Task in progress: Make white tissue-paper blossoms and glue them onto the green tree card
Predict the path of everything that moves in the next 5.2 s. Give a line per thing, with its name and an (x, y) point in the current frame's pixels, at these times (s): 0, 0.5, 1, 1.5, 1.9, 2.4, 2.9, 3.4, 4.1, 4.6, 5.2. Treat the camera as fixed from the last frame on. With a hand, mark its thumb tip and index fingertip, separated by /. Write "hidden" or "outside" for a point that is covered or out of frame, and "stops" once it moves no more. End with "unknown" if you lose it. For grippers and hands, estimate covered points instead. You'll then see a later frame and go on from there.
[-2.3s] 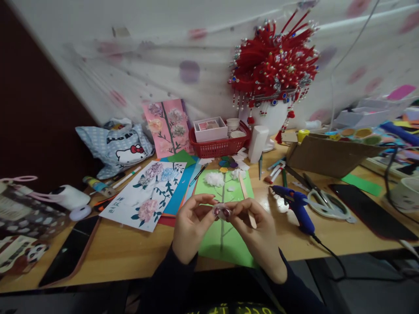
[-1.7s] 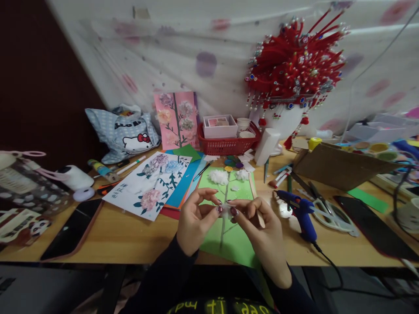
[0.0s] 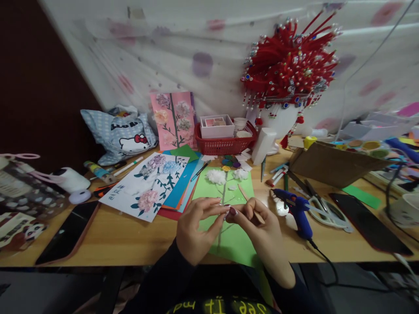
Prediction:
pointed wooden stick: (247, 201) (259, 198) (268, 186) (250, 196) (244, 197) (241, 196) (243, 197) (254, 191) (251, 194) (248, 192) (245, 189)
white tissue-paper petal: (227, 209) (234, 198) (232, 186) stops
left hand: (223, 217)/(220, 202) (225, 204)/(222, 192) (230, 187)/(228, 176) (229, 188)/(231, 177) (229, 188)/(232, 178) (228, 188)/(232, 178) (229, 188)/(233, 179) (204, 168)/(205, 157) (118, 176)/(125, 175) (137, 186)/(138, 185) (139, 185)/(141, 183)
right hand: (234, 211)/(252, 221) (247, 205)/(267, 222) (269, 194)/(262, 214) (265, 199)/(252, 201) (251, 199)/(244, 205) (247, 198)/(243, 206) (249, 192)/(243, 199) (274, 194)/(257, 196) (268, 196)/(255, 196) unknown

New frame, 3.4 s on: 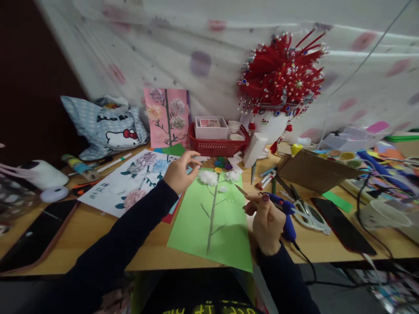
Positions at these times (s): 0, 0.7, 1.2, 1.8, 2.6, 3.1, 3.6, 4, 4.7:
pointed wooden stick: (245, 194) (243, 197) (240, 195) (237, 193) (247, 192) (240, 193) (243, 196) (234, 186) (234, 191)
white tissue-paper petal: hidden hidden hidden hidden (179, 195) (220, 209) (220, 209) (219, 202) (218, 208)
left hand: (197, 169)/(199, 158) (103, 174)/(111, 172) (124, 185)/(125, 183) (127, 184)/(129, 182) (176, 192)/(170, 192) (218, 204)/(212, 205) (216, 208)/(211, 209) (212, 205)/(210, 206) (209, 213)/(212, 213)

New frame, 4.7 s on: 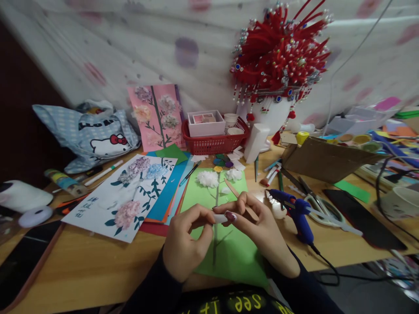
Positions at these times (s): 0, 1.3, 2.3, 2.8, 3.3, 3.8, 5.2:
pointed wooden stick: (237, 195) (239, 192) (240, 200) (249, 197) (248, 201) (248, 204) (236, 203)
white tissue-paper petal: (221, 218) (220, 216) (226, 215) (242, 206) (227, 188) (227, 191) (224, 191)
left hand: (210, 224)/(214, 224) (212, 218)/(209, 209) (217, 220)/(218, 208) (231, 221)/(244, 213) (222, 189)/(220, 182) (224, 194)/(220, 184) (220, 192)/(219, 183)
right hand: (228, 212)/(245, 215) (226, 216)/(244, 217) (229, 215)/(246, 220) (247, 211)/(251, 212) unknown

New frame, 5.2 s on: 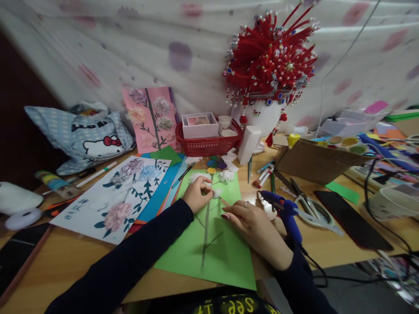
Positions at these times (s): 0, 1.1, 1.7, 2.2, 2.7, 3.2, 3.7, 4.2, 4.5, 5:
pointed wooden stick: (226, 204) hidden hidden hidden hidden (246, 195) (251, 198) (248, 199) (248, 201) (255, 198)
white tissue-paper petal: hidden hidden hidden hidden (148, 187) (225, 209) (225, 213) (228, 218) (229, 219) (231, 214)
left hand: (212, 193)/(211, 184) (98, 187)/(102, 182) unknown

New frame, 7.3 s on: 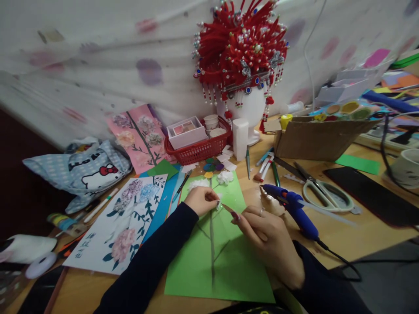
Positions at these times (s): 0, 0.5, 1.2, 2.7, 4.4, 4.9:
left hand: (218, 203)/(218, 203) (215, 204)/(217, 204) (215, 203)/(218, 202) (87, 224)/(90, 220) (91, 229)/(86, 232) (95, 244)/(96, 241)
right hand: (235, 216)/(237, 232) (233, 214)/(233, 228) (230, 213)/(230, 225) unknown

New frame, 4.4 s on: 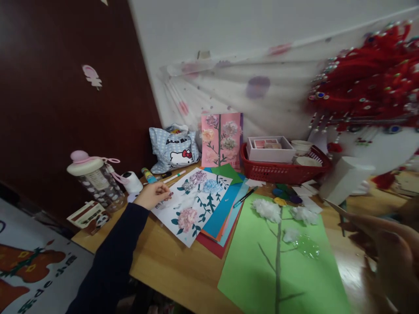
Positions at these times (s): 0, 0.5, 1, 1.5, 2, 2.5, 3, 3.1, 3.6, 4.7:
pointed wooden stick: hidden hidden (384, 264) outside (351, 276) (333, 265) (324, 258) (324, 258) (326, 253) (333, 254)
white tissue-paper petal: hidden (174, 203) (190, 201) (297, 249) (298, 243) (297, 243) (289, 235) stops
left hand: (174, 194)/(169, 194) (171, 207)/(169, 204) (184, 206)/(177, 199) (296, 260)/(291, 239) (293, 246)/(298, 237) (291, 237)/(301, 235) (274, 239)/(287, 229) stops

